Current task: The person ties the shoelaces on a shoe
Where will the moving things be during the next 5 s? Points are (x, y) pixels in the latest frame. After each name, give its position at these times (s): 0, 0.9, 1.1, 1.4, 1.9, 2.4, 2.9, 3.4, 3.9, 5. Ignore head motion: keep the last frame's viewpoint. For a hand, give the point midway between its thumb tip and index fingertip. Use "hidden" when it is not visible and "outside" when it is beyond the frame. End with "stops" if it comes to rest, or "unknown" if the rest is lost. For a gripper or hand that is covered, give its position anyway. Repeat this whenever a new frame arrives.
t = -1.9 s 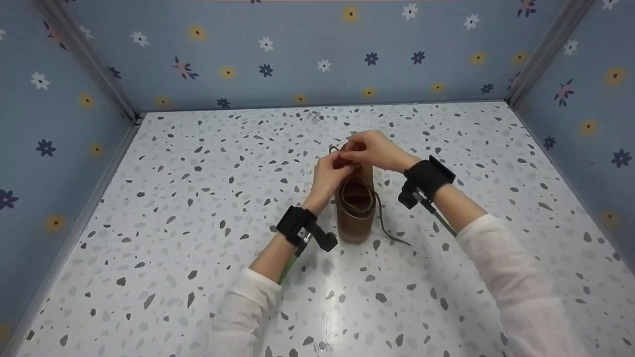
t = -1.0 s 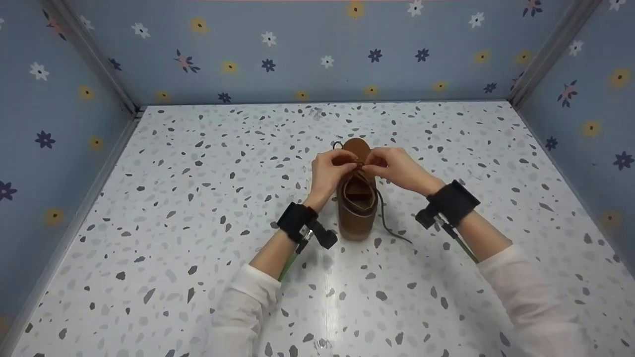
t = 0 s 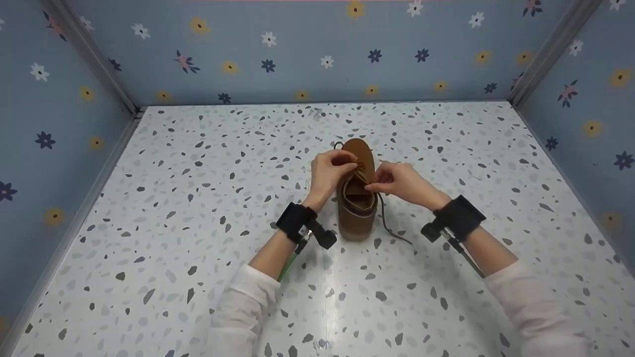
right hand: (365, 181) (367, 183) (366, 179) (363, 171) (358, 167) (356, 158) stops

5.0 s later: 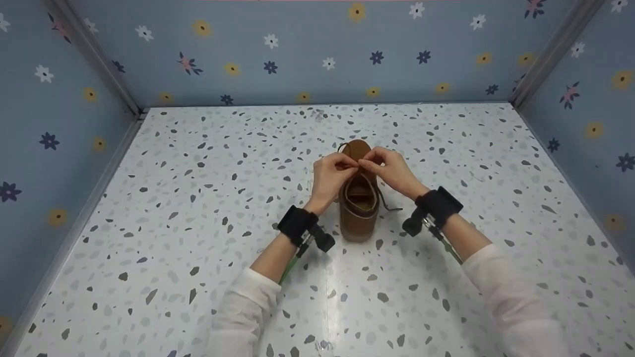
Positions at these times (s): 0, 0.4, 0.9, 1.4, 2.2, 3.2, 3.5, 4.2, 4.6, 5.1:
left hand: (349, 161) (348, 159) (342, 160) (335, 168) (335, 187) (331, 188) (331, 188) (326, 192) (325, 188) (324, 183)
right hand: (356, 158) (358, 156) (363, 150) (366, 151) (370, 150) (366, 145) (368, 143) (370, 143) stops

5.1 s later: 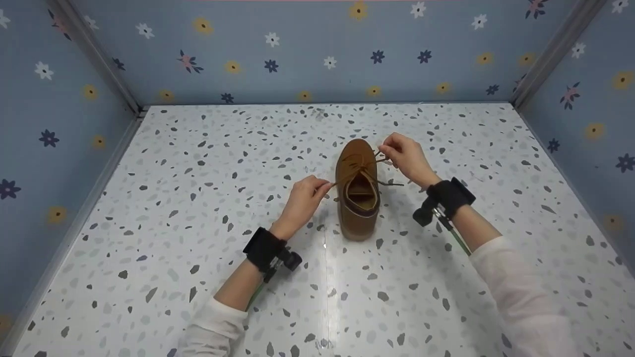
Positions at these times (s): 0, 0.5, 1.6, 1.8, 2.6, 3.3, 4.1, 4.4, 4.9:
right hand: (375, 144) (376, 145) (377, 145) (378, 144) (381, 144) (386, 147) (388, 147) (388, 147) (386, 153)

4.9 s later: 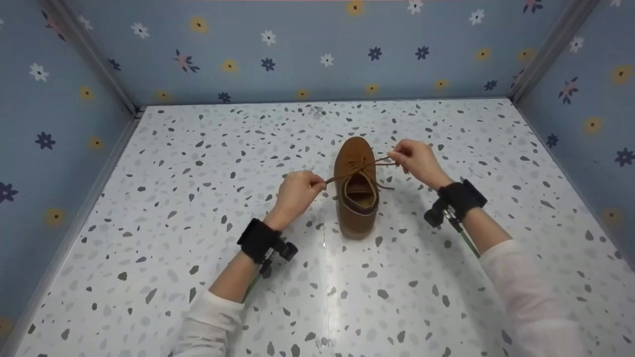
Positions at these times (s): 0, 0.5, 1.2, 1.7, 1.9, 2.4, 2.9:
left hand: (319, 180) (339, 164) (354, 161) (351, 159) (349, 161) (343, 165) (338, 169)
right hand: (385, 151) (380, 145) (388, 148) (353, 162) (356, 163) (363, 163) (365, 168)

